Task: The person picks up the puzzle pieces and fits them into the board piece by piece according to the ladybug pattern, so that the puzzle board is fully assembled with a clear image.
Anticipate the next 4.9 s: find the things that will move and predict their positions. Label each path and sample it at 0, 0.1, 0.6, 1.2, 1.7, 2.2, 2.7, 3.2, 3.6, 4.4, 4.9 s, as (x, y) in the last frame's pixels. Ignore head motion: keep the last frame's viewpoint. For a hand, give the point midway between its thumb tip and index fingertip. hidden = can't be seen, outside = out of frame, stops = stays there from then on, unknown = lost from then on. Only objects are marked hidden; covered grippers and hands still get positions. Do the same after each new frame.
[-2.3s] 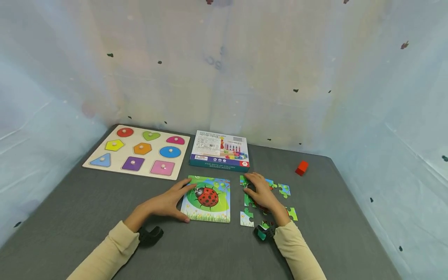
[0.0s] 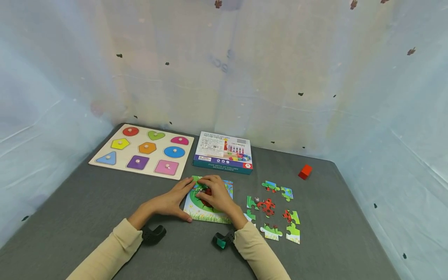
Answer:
blue and green edge puzzle piece with red tab: (271, 187) (271, 187) (271, 187) (271, 187) (271, 187) (271, 187) (271, 187) (270, 186) (270, 186) (255, 182) (229, 180)
right hand: (193, 189) (193, 189) (193, 189) (193, 187) (194, 188) (242, 181) (273, 187) (270, 188) (269, 188) (253, 184) (227, 183)

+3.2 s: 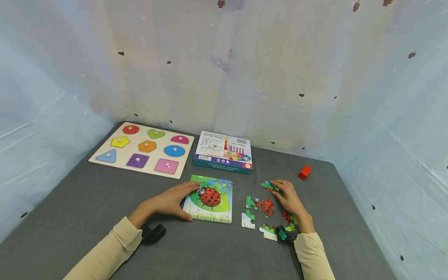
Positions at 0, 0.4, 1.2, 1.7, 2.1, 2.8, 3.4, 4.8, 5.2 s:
blue and green edge puzzle piece with red tab: (270, 186) (270, 186) (255, 182) (229, 180) (218, 177) (212, 183) stops
right hand: (269, 188) (269, 189) (253, 185) (227, 183) (216, 180) (211, 187) (209, 189) stops

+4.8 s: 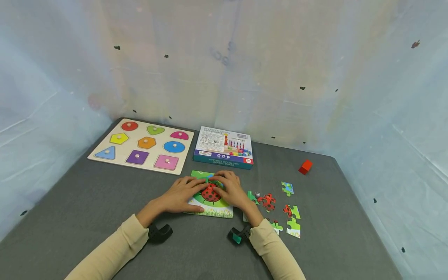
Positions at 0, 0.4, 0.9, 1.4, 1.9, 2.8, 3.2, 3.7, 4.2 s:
blue and green corner puzzle piece: (288, 188) (288, 188) (288, 188) (288, 188) (287, 188) (287, 187) (287, 185) (271, 178) (243, 176)
right hand: (208, 185) (209, 185) (245, 175) (279, 179) (286, 185) (285, 190) (286, 188) (269, 181) (240, 180)

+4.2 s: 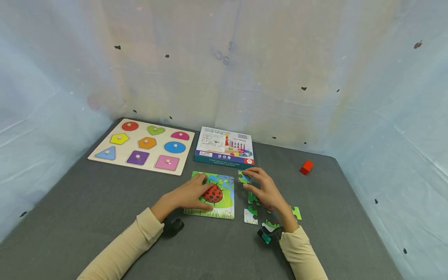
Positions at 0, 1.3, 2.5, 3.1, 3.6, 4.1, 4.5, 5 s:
blue and green corner puzzle piece: (244, 177) (227, 183) stops
left hand: (211, 198) (215, 199) (214, 198) (206, 196) (197, 198) stops
right hand: (241, 181) (221, 188) (219, 190) (221, 188) (222, 187) (231, 185) (250, 195) (254, 201)

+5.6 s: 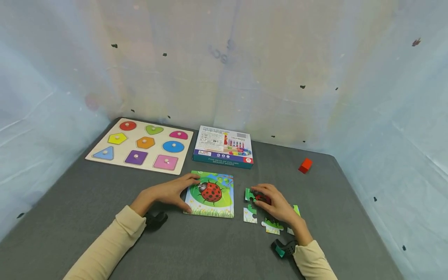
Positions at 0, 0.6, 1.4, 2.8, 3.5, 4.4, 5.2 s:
green puzzle piece with ladybug head: (251, 194) (224, 185) (198, 190) stops
left hand: (194, 198) (193, 197) (194, 192) (193, 188) stops
right hand: (251, 197) (224, 189) (199, 194) stops

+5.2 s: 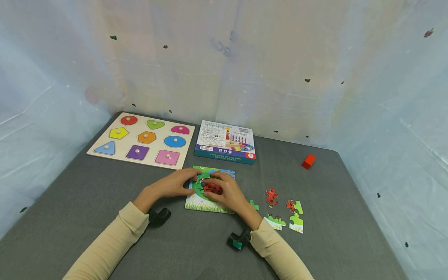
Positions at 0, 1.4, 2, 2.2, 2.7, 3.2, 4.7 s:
left hand: (196, 183) (195, 193) stops
right hand: (201, 189) (202, 187) (221, 186) (239, 185) (272, 185) (274, 187) (267, 197)

